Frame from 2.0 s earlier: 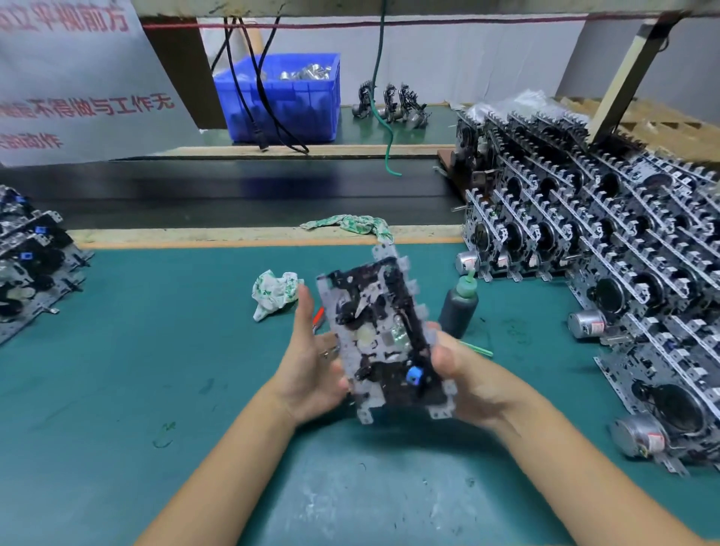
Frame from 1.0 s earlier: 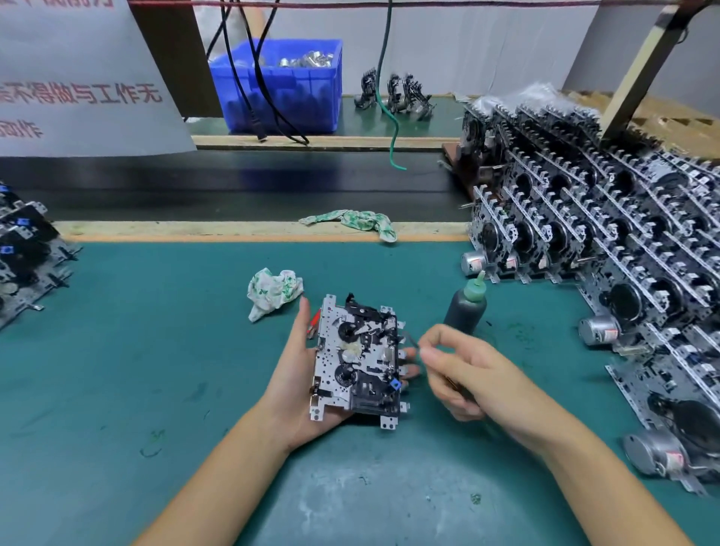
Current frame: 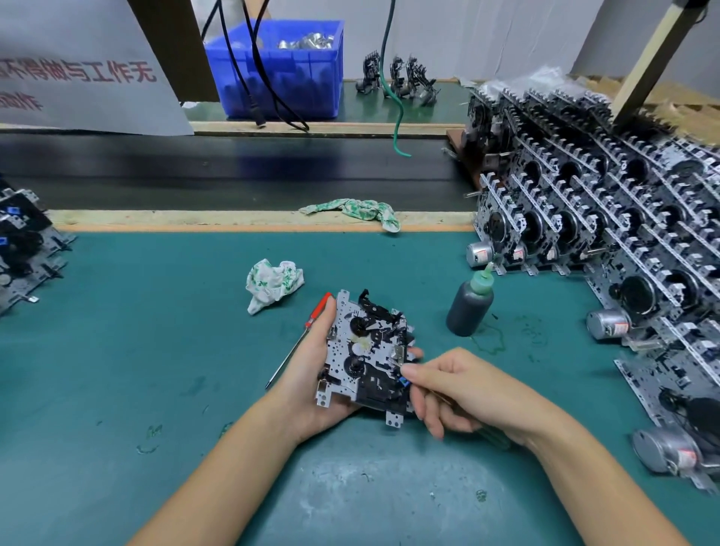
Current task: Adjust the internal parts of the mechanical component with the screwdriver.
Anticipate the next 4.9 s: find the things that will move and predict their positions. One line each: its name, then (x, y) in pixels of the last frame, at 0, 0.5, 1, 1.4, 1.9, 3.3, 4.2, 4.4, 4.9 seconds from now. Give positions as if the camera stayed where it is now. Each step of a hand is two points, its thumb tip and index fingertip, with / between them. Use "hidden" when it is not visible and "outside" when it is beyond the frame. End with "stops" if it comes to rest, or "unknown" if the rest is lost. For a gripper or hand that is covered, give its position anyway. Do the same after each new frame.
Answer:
metal cassette mechanism with motor: (367, 357) (368, 358) (365, 353) (373, 348) (369, 392) (404, 394) (409, 403) stops
green-handled screwdriver: (456, 408) (463, 412) (476, 408) (478, 391) (454, 359) stops
left hand: (337, 297)/(398, 327) (341, 299)/(397, 328) (324, 291)/(400, 326) (315, 289)/(400, 323) (347, 303)/(419, 361) (404, 462)/(331, 452) (390, 496)/(328, 459) (381, 458)/(322, 460) (403, 456)/(331, 456)
right hand: (397, 364)/(422, 415) (399, 360)/(448, 414) (417, 346)/(444, 409) (435, 335)/(433, 369) (438, 369)/(430, 329) (427, 438)/(474, 437) (436, 443)/(489, 440) (429, 461)/(485, 443) (430, 458)/(483, 442)

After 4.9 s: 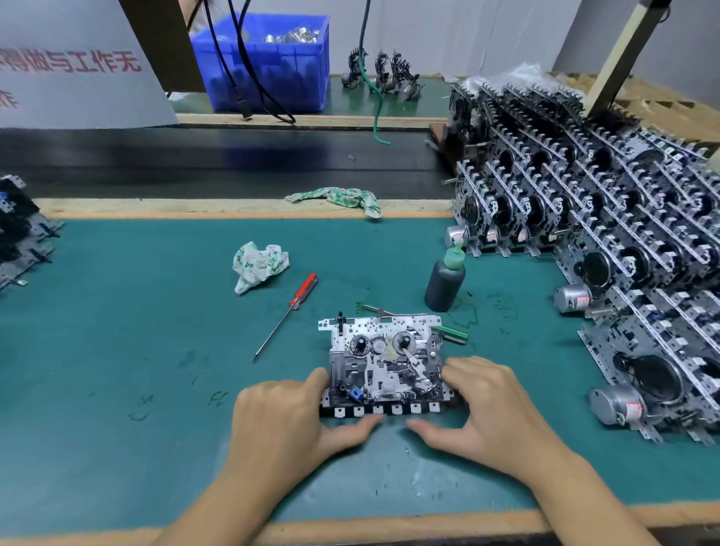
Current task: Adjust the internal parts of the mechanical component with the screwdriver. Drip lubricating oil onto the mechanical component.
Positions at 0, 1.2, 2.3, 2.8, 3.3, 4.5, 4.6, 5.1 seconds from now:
metal cassette mechanism with motor: (385, 365) (379, 365) (379, 367) (370, 356) stops
dark oil bottle with green nozzle: (444, 281) (444, 281) (444, 281) (445, 281) (486, 318) (472, 364) (475, 364) (482, 367)
left hand: (379, 415)/(313, 418) (376, 418)/(309, 418) (374, 421)/(308, 417) (385, 417)/(324, 401) (378, 415)/(318, 418) (375, 412)/(320, 413) stops
right hand: (405, 417)/(452, 400) (407, 421)/(445, 409) (405, 408)/(454, 406) (426, 282)/(462, 258) (469, 318)/(501, 305) (457, 347)/(463, 350) (458, 346)/(464, 350) (472, 347)/(473, 351)

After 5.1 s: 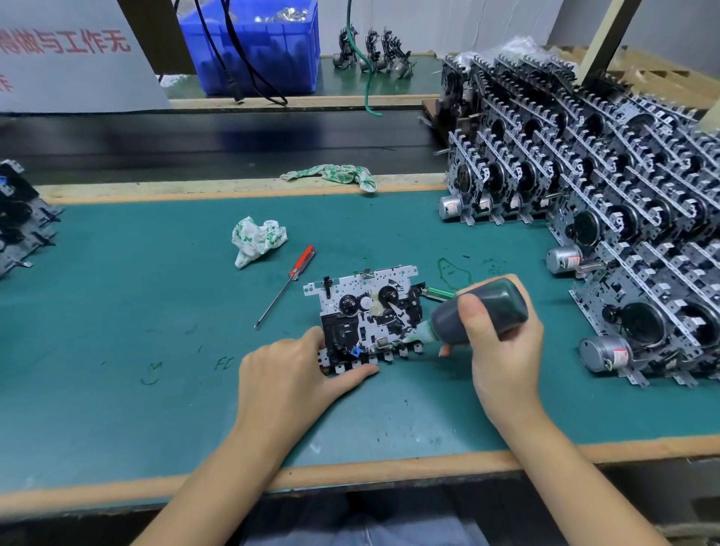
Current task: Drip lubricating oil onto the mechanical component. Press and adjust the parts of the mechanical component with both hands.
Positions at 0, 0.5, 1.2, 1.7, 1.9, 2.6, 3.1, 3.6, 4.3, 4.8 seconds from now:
metal cassette mechanism with motor: (367, 319) (362, 314) (325, 257) (320, 253) (319, 252) (320, 249) (334, 254) (333, 251) (355, 265) (366, 313)
dark oil bottle with green nozzle: (475, 314) (517, 291) (510, 273) (504, 275) (503, 274) (506, 269) (479, 222) (454, 229) stops
left hand: (376, 366)/(325, 370) (365, 340)/(301, 373) (293, 230)/(247, 283) (278, 208)/(254, 277) (278, 207)/(257, 277) (281, 201)/(252, 261) (294, 243)/(273, 295) (300, 247)/(307, 238) (303, 261)/(325, 249) (332, 271)/(331, 292)
right hand: (464, 294)/(467, 301) (557, 260)/(518, 273) (532, 257)/(488, 263) (520, 260)/(478, 265) (520, 260)/(477, 264) (523, 262)/(480, 263) (451, 230)/(479, 208) (447, 236)/(467, 215) (389, 265)/(395, 249) (377, 328)/(382, 290)

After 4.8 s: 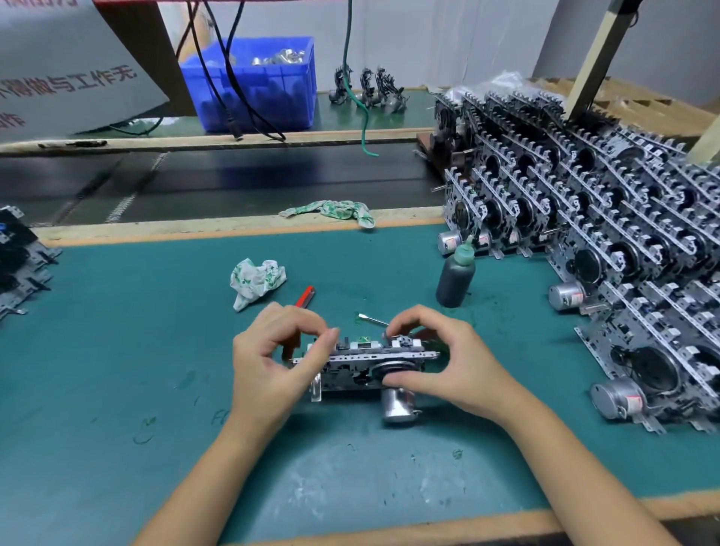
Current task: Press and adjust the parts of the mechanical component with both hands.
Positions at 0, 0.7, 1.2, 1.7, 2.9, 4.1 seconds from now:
left hand: (333, 324)/(332, 345) (371, 350)/(385, 333) (371, 354)/(380, 331) stops
right hand: (380, 380)/(385, 340) (382, 383)/(389, 350) (381, 386)/(389, 356) (383, 384)/(387, 352) (389, 379)/(388, 341) (403, 382)/(420, 363)

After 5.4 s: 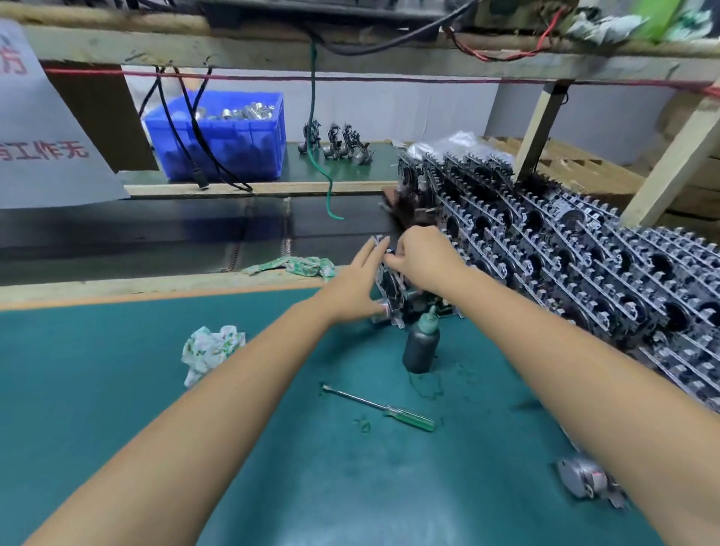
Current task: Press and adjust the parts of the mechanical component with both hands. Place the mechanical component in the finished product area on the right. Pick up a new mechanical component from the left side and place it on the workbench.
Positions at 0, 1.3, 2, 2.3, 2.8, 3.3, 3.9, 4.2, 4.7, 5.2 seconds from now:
metal cassette mechanism with motor: hidden outside outside outside (258, 415) (327, 459) (334, 455) (338, 459) (339, 468) (331, 467)
left hand: (386, 310)/(385, 237) (112, 407)/(116, 407) outside outside (245, 429)/(258, 407) (330, 523)/(312, 405) (332, 519)/(315, 388) (337, 539)/(311, 389) (337, 537)/(311, 392) (326, 526)/(311, 392)
right hand: (387, 253)/(409, 266) (87, 390)/(106, 391) outside outside (313, 416)/(298, 401) (365, 449)/(372, 452) (397, 422)/(397, 431) (397, 419)/(397, 432) (416, 409)/(407, 392) (361, 511)/(334, 389)

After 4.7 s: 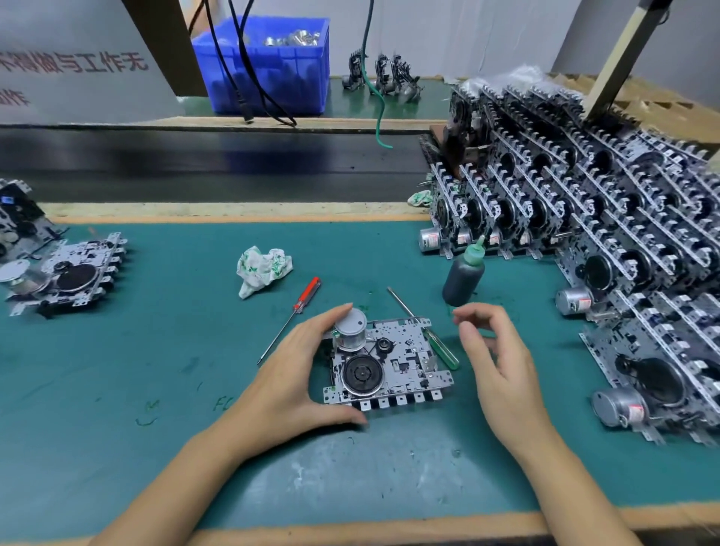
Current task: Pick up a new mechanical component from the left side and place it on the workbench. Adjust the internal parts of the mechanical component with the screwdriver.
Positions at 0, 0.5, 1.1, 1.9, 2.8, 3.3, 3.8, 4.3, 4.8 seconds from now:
green-handled screwdriver: (425, 330) (425, 330) (431, 330) (440, 329) (442, 371) (440, 381) (438, 373) (451, 361) (449, 342)
metal cassette mechanism with motor: (385, 360) (374, 366) (360, 312) (354, 328) (358, 329) (359, 330) (360, 330) (363, 319) (353, 323)
left hand: (376, 425)/(358, 302) (365, 418)/(357, 302) (303, 274)/(393, 297) (324, 279)/(388, 306) (330, 282)/(388, 306) (333, 286)/(387, 306) (334, 286)/(387, 304) (324, 280)/(385, 300) (313, 270)/(387, 303)
right hand: (457, 327)/(449, 313) (396, 414)/(375, 310) (370, 340)/(325, 347) (411, 300)/(405, 321) (390, 338)/(416, 372) (389, 338)/(433, 381) (386, 336)/(434, 376) (408, 308)/(426, 352) (417, 297)/(416, 337)

